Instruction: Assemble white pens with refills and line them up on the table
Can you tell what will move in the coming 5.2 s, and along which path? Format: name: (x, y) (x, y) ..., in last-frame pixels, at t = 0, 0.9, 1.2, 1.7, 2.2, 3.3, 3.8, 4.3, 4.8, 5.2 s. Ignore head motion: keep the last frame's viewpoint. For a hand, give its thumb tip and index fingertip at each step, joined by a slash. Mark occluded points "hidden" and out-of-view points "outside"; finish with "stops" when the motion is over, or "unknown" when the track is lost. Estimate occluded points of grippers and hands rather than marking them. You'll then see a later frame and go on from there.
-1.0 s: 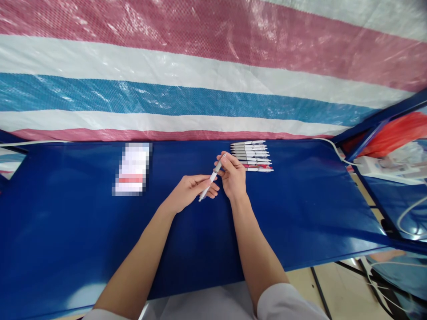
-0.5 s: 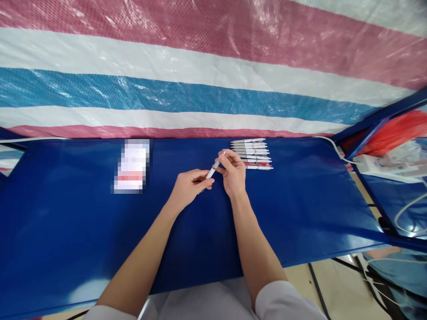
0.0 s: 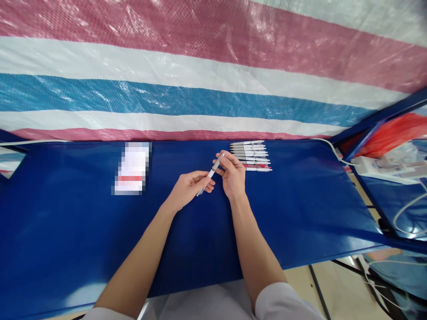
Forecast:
white pen barrel: (206, 182) (206, 184) (206, 177) (205, 184) (204, 187) (202, 183) (198, 191) (202, 191) (198, 184) (204, 184)
grey pen grip with tip: (218, 163) (217, 164) (216, 163) (216, 163) (216, 163) (218, 160) (217, 160) (221, 146) (234, 160) hidden
black pen refill: hidden hidden hidden hidden hidden (210, 171) (208, 175) (210, 165) (198, 160) (201, 160)
left hand: (212, 179)/(213, 176) (212, 181)/(214, 181) (212, 181)/(210, 176) (211, 181)/(211, 176) (210, 179)/(214, 182) (209, 177)/(210, 173) (208, 180)/(211, 176) (207, 180)/(210, 175) (201, 174)/(202, 166) (207, 175)/(206, 167)
right hand: (221, 157)/(222, 152) (218, 160)/(220, 152) (215, 161)/(219, 153) (216, 161)/(220, 152) (217, 159)/(220, 151) (218, 159)/(222, 150) (219, 158)/(222, 150) (225, 141)/(228, 133) (234, 164)/(231, 156) (237, 176)/(230, 174)

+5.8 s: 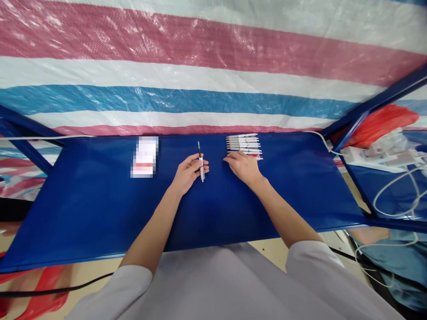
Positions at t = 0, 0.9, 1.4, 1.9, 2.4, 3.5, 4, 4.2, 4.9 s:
white pen barrel: (202, 169) (199, 171) (200, 168) (203, 166) (203, 173) (192, 165) (193, 166) (192, 166) (196, 166)
black pen refill: (199, 150) (208, 154) (207, 162) (210, 163) (212, 163) (212, 170) stops
left hand: (203, 161)/(203, 156) (206, 164)/(207, 158) (205, 169)/(206, 163) (207, 167)/(206, 164) (209, 175)/(210, 171) (192, 161)/(193, 156) (193, 162)/(195, 157) (193, 162)/(195, 157) (199, 167)/(199, 161)
right hand: (231, 159)/(224, 160) (220, 156)/(217, 151) (213, 158)/(211, 154) (212, 159)/(213, 157) (214, 159)/(213, 152) (216, 160)/(215, 155) stops

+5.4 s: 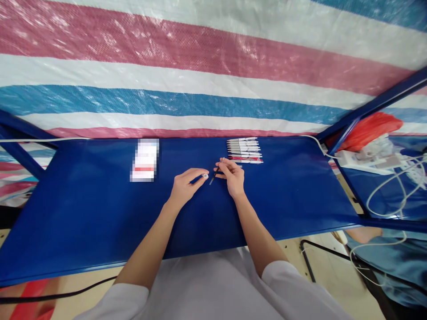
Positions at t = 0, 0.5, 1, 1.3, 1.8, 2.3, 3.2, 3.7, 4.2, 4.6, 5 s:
white pen barrel: (205, 176) (196, 169) (192, 167) (193, 169) (192, 168) (192, 162) (192, 163) (192, 163) (194, 165) (196, 172) (198, 173)
black pen refill: (215, 174) (215, 173) (211, 172) (211, 172) (213, 167) (212, 164) (214, 170) (212, 169) (209, 170) (213, 165) (211, 164)
left hand: (207, 176)/(211, 174) (199, 169)/(197, 163) (192, 163)/(191, 158) (194, 165)/(193, 160) (193, 164)/(192, 159) (193, 159)/(193, 154) (192, 159)/(192, 154) (192, 159)/(191, 154) (197, 163)/(195, 157) (200, 173)/(201, 170) (201, 176)/(204, 171)
right hand: (220, 164)/(220, 160) (220, 163)/(220, 159) (217, 162)/(217, 158) (216, 163)/(215, 159) (216, 165)/(214, 160) (214, 162)/(210, 158) (219, 158)/(217, 155) (216, 159)/(215, 155) (214, 160)/(212, 156) (223, 154)/(222, 152) (225, 153)/(225, 151)

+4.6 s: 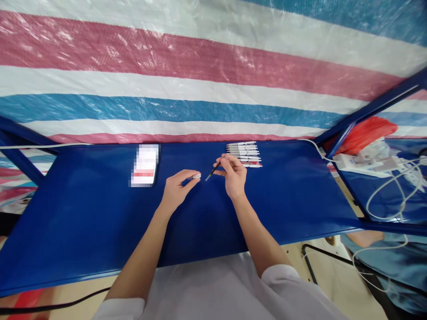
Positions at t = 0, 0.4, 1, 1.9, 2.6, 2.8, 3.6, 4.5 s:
grey pen grip with tip: (237, 170) (237, 170) (237, 170) hidden hidden hidden (222, 171) (223, 159)
right hand: (222, 159)/(222, 157) (225, 159)/(225, 157) (212, 167)/(214, 165) (215, 169)/(213, 164) (230, 175)/(223, 172) (232, 173)/(223, 170) (222, 172)/(216, 168) (226, 156)/(230, 148)

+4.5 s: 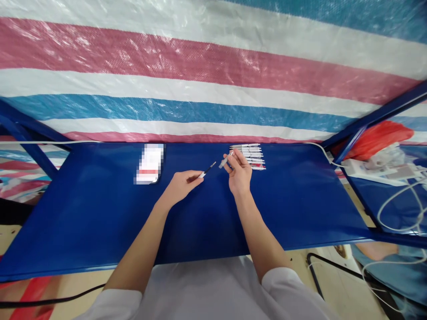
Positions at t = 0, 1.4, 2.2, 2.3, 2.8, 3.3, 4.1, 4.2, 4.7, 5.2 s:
grey pen grip with tip: (225, 160) (220, 159) (221, 163) (221, 162) (217, 162) stops
left hand: (204, 179)/(205, 175) (211, 172)/(214, 171) (213, 175)/(214, 172) (213, 174)/(215, 171) (210, 174)/(212, 174) (210, 174)/(212, 176) (212, 175)/(214, 174) (211, 175)/(214, 176) (213, 175)/(212, 173) (209, 173)/(212, 176)
right hand: (229, 157)/(233, 149) (223, 156)/(226, 151) (220, 159)/(226, 158) (221, 158)/(225, 156) (218, 157)/(223, 159) (219, 159)/(219, 156) (218, 158)/(221, 157) (218, 159)/(220, 156) (218, 159)/(223, 160) (219, 160)/(220, 155)

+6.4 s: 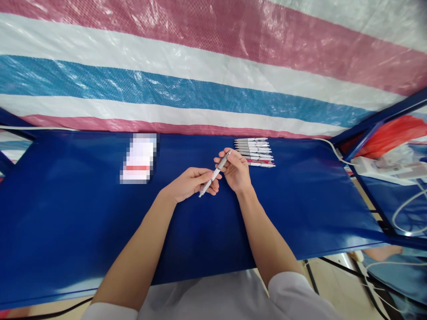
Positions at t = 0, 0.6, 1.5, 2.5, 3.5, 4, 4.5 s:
white pen barrel: (209, 183) (212, 168) (211, 177) (208, 180) (209, 182) (211, 175) (210, 182)
left hand: (215, 174)/(220, 180) (217, 171)/(217, 167) (218, 175)/(218, 176) (216, 173)/(218, 176) (216, 175)/(219, 180) (217, 172)/(219, 174) (217, 176)/(219, 182)

